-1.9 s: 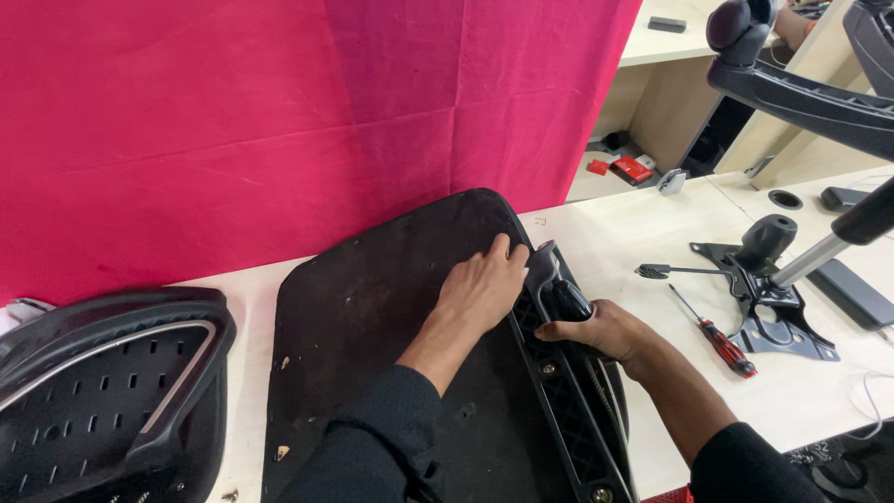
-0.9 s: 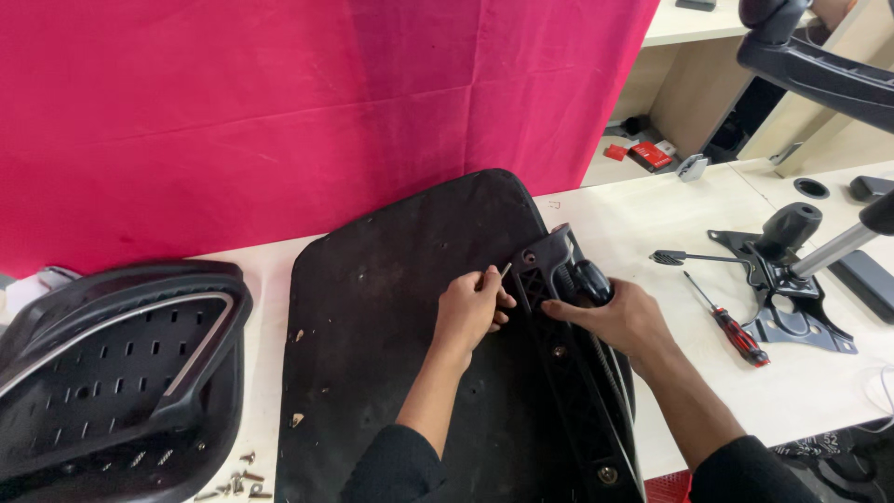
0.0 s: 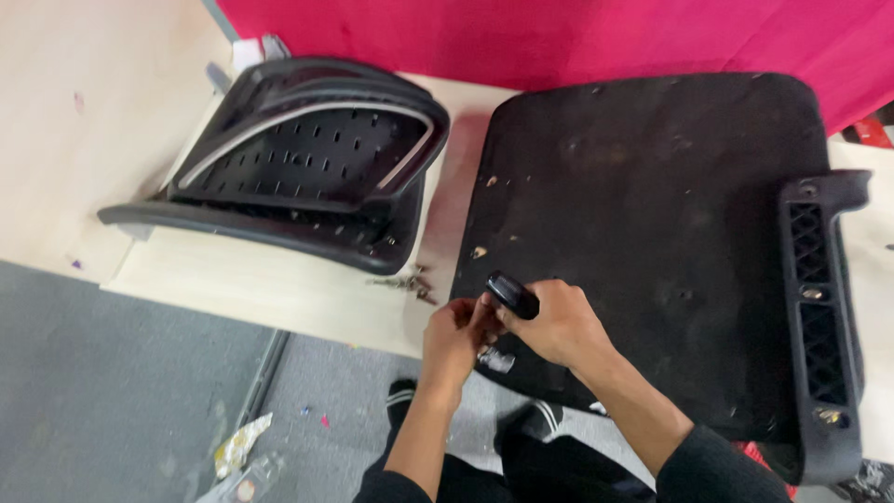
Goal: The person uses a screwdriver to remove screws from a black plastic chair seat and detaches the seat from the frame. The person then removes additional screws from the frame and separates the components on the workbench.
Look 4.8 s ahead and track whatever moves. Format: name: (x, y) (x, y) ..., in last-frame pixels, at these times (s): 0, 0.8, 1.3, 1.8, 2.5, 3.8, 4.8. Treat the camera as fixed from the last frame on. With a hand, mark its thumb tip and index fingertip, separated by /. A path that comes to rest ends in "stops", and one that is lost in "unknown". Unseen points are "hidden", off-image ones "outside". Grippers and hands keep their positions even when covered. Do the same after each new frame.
black-handled screwdriver: (511, 296) (437, 315) (433, 329) (528, 285) outside outside outside
left hand: (489, 295)/(495, 316) (406, 322)/(402, 319) (401, 335)/(390, 315) (476, 346)/(486, 394) (811, 323)/(830, 292) (829, 280)/(828, 265) (831, 273)/(831, 269)
right hand: (501, 313)/(519, 310) (421, 333)/(428, 333) (413, 345)/(419, 329) (505, 270)/(509, 277) outside outside outside

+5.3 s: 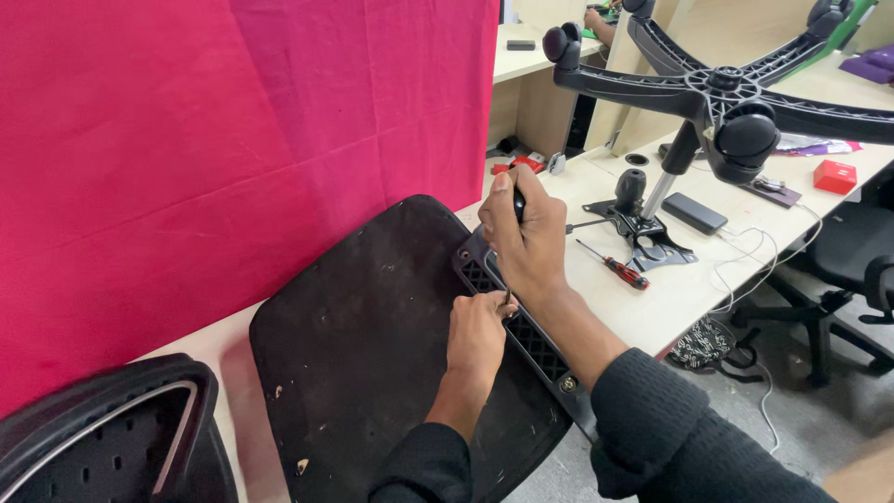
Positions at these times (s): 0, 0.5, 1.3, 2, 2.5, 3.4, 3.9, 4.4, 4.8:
black-handled screwdriver: (514, 224) (500, 227) (490, 230) (497, 231) (503, 227) (474, 235) (492, 224) (474, 235) (469, 220)
left hand: (511, 301)/(512, 298) (507, 298)/(510, 296) (508, 279)/(512, 275) (508, 284)/(511, 278) (511, 287)/(514, 280) (505, 286)/(508, 281) (510, 283)/(511, 280) (507, 290)/(509, 284) (497, 289)/(497, 294)
right hand: (501, 174)/(501, 208) (494, 149)/(485, 188) (469, 150)/(476, 210) (470, 148)/(489, 206) (477, 162)/(508, 200) (455, 172)/(451, 222) (487, 149)/(477, 203) (443, 177)/(467, 227) (451, 191)/(444, 208)

